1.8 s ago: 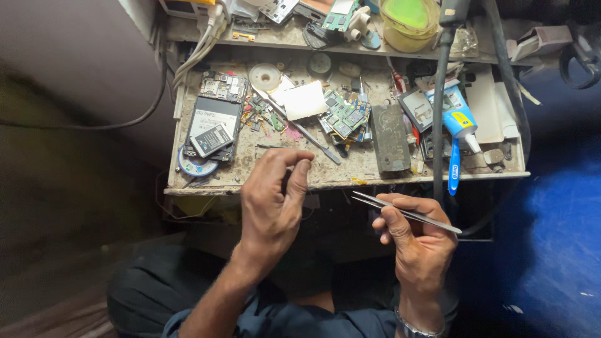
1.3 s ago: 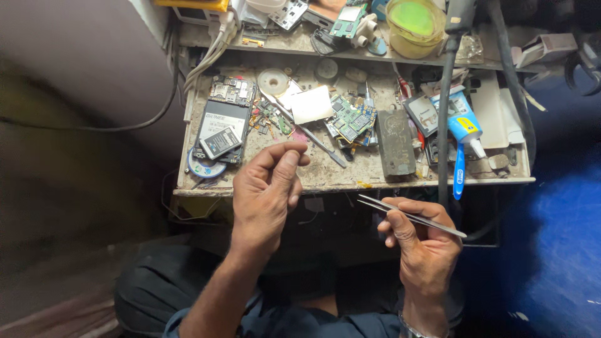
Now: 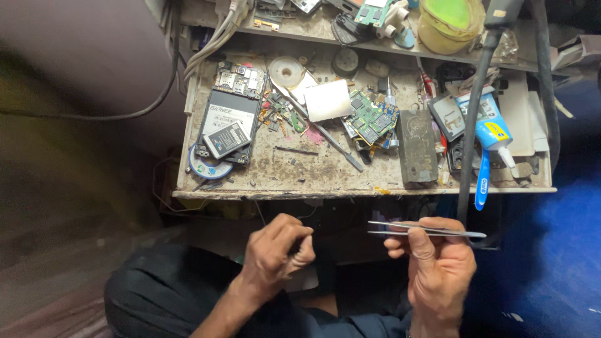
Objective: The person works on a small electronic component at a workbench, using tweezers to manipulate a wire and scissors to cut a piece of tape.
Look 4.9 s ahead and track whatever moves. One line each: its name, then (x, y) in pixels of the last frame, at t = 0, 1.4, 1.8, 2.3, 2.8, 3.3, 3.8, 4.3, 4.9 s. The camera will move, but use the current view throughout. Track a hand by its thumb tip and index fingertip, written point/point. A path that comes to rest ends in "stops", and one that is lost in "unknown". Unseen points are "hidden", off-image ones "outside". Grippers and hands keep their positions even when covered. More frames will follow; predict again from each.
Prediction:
metal tweezers: (425, 230) (408, 245) (427, 205) (368, 179) (380, 176) (380, 184) (381, 185) (339, 176) (424, 211)
left hand: (311, 237)/(307, 231) (334, 245)/(332, 245) (335, 233)/(322, 245) (343, 239)/(322, 243) (342, 241)/(326, 240) stops
right hand: (418, 232)/(423, 220) (391, 251)/(398, 233) (414, 199)/(410, 196) (357, 179)/(357, 161) (370, 176)/(369, 159) (366, 189)/(363, 174) (364, 193)/(359, 176) (335, 183)/(345, 181) (431, 197)/(404, 202)

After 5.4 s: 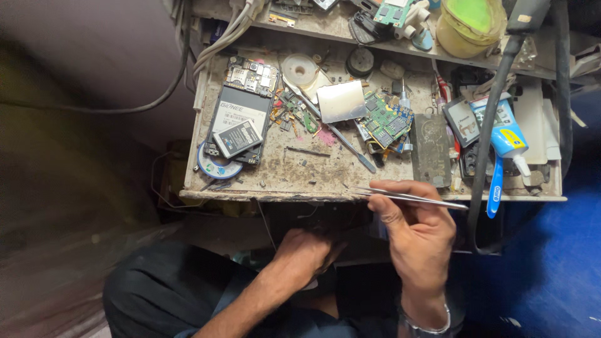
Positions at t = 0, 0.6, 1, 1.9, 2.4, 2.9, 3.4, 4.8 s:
metal tweezers: (410, 198) (398, 203) (394, 206) (392, 239) (392, 242) (432, 228) (463, 222) (513, 251)
left hand: (343, 248)/(333, 242) (339, 247)/(335, 239) (339, 246)/(333, 240) (336, 236)/(343, 223) (337, 240)/(342, 244) (334, 228)/(329, 246) (338, 256)/(344, 254) (274, 175)/(270, 166)
right hand: (376, 199)/(387, 184) (365, 199)/(376, 189) (362, 201)/(372, 190) (366, 240)/(370, 229) (366, 247)/(367, 233) (417, 228)/(412, 218) (463, 218)/(450, 213) (505, 247)/(489, 239)

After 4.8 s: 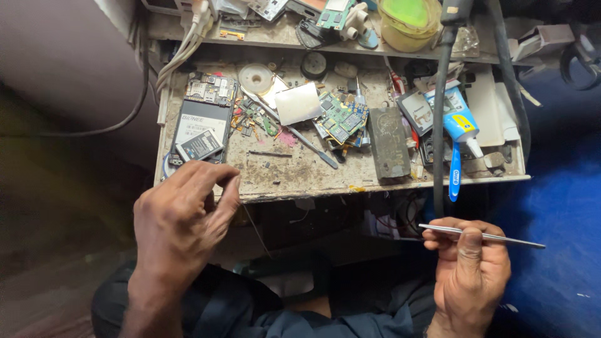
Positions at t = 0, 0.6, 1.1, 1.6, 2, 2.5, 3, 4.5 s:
metal tweezers: (482, 236) (473, 237) (473, 241) (470, 242) (462, 237) (422, 129) (409, 131) (414, 152)
left hand: (238, 182)/(233, 173) (259, 178)/(253, 171) (317, 199)/(332, 184) (332, 207)/(325, 192) (334, 259)/(326, 251) (309, 262)/(305, 252) (260, 182)/(256, 173) (319, 215)/(310, 208)
right hand: (474, 232)/(460, 226) (459, 233)/(449, 226) (459, 236)/(450, 227) (457, 237)/(447, 229) (445, 232)/(440, 219) (419, 148)/(435, 138) (411, 142)/(420, 142) (328, 213)/(326, 207)

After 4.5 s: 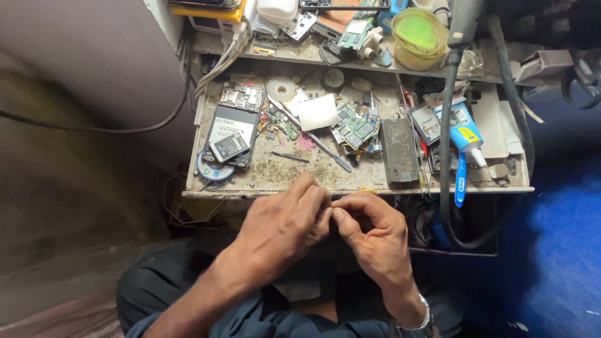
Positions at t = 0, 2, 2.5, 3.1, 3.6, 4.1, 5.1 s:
gray-handled scissors: (580, 75) hidden (349, 274) (333, 238) (330, 233) (329, 233) (335, 226)
tiny electronic component: (332, 206) (302, 171) (290, 188) (313, 187) (314, 187) (313, 185) (323, 176)
left hand: (329, 212)/(320, 204) (295, 172)/(297, 179) (284, 186)/(286, 190) (306, 185)/(313, 183) (309, 184)/(315, 186) (310, 181)/(313, 183) (314, 176)/(320, 176)

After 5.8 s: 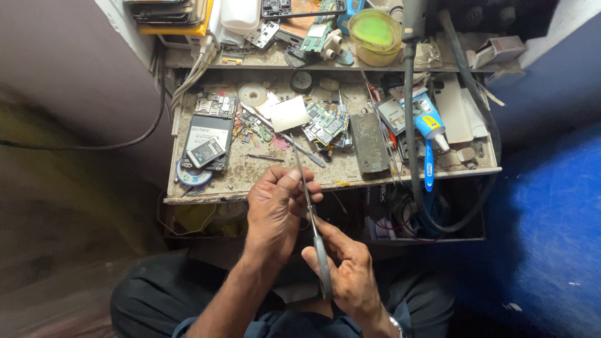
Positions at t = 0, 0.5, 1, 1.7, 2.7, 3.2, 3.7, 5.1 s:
gray-handled scissors: (313, 218) (315, 213) (346, 204) (363, 209) (364, 205) (366, 205) (358, 206) (330, 210)
tiny electronic component: (301, 172) (307, 163) (303, 158) (297, 150) (316, 152) (303, 145) (306, 144) (315, 148)
left hand: (293, 173)/(297, 176) (298, 161)/(301, 167) (297, 155)/(303, 161) (294, 149)/(288, 148) (309, 155)/(318, 149) (297, 148)/(299, 143) (301, 147)/(301, 144) (304, 153)/(311, 147)
right hand: (305, 253)/(309, 215) (311, 239)/(307, 213) (353, 227)/(333, 206) (367, 231)/(351, 212) (365, 230)/(353, 208) (365, 230)/(355, 208) (352, 236)/(349, 207) (317, 232)/(326, 193)

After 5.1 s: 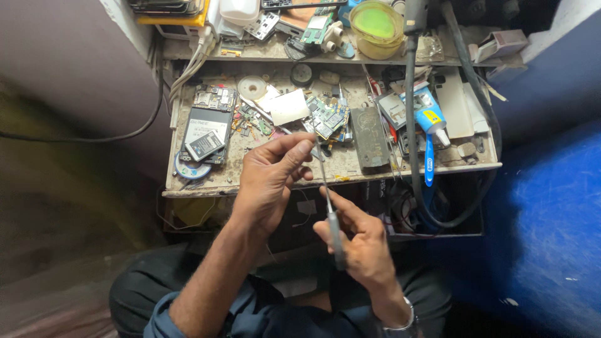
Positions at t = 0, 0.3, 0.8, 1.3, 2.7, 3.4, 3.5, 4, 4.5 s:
gray-handled scissors: (330, 205) (333, 194) (330, 198) (330, 198) (411, 224) (415, 222) (415, 222) (421, 215) (553, 106)
left hand: (304, 147)/(311, 141) (306, 145)/(321, 139) (306, 143)/(320, 144) (309, 145)/(322, 147) (321, 160)/(311, 162) (312, 151)/(307, 153) (314, 155)/(307, 156) (294, 142)/(293, 141) (238, 252)/(235, 251)
right hand: (317, 227)/(326, 188) (341, 229)/(323, 198) (344, 232)/(318, 203) (339, 229)/(319, 204) (439, 262)/(391, 235) (441, 259)/(398, 233) (441, 260)/(398, 233) (430, 260)/(407, 227) (584, 134)/(554, 127)

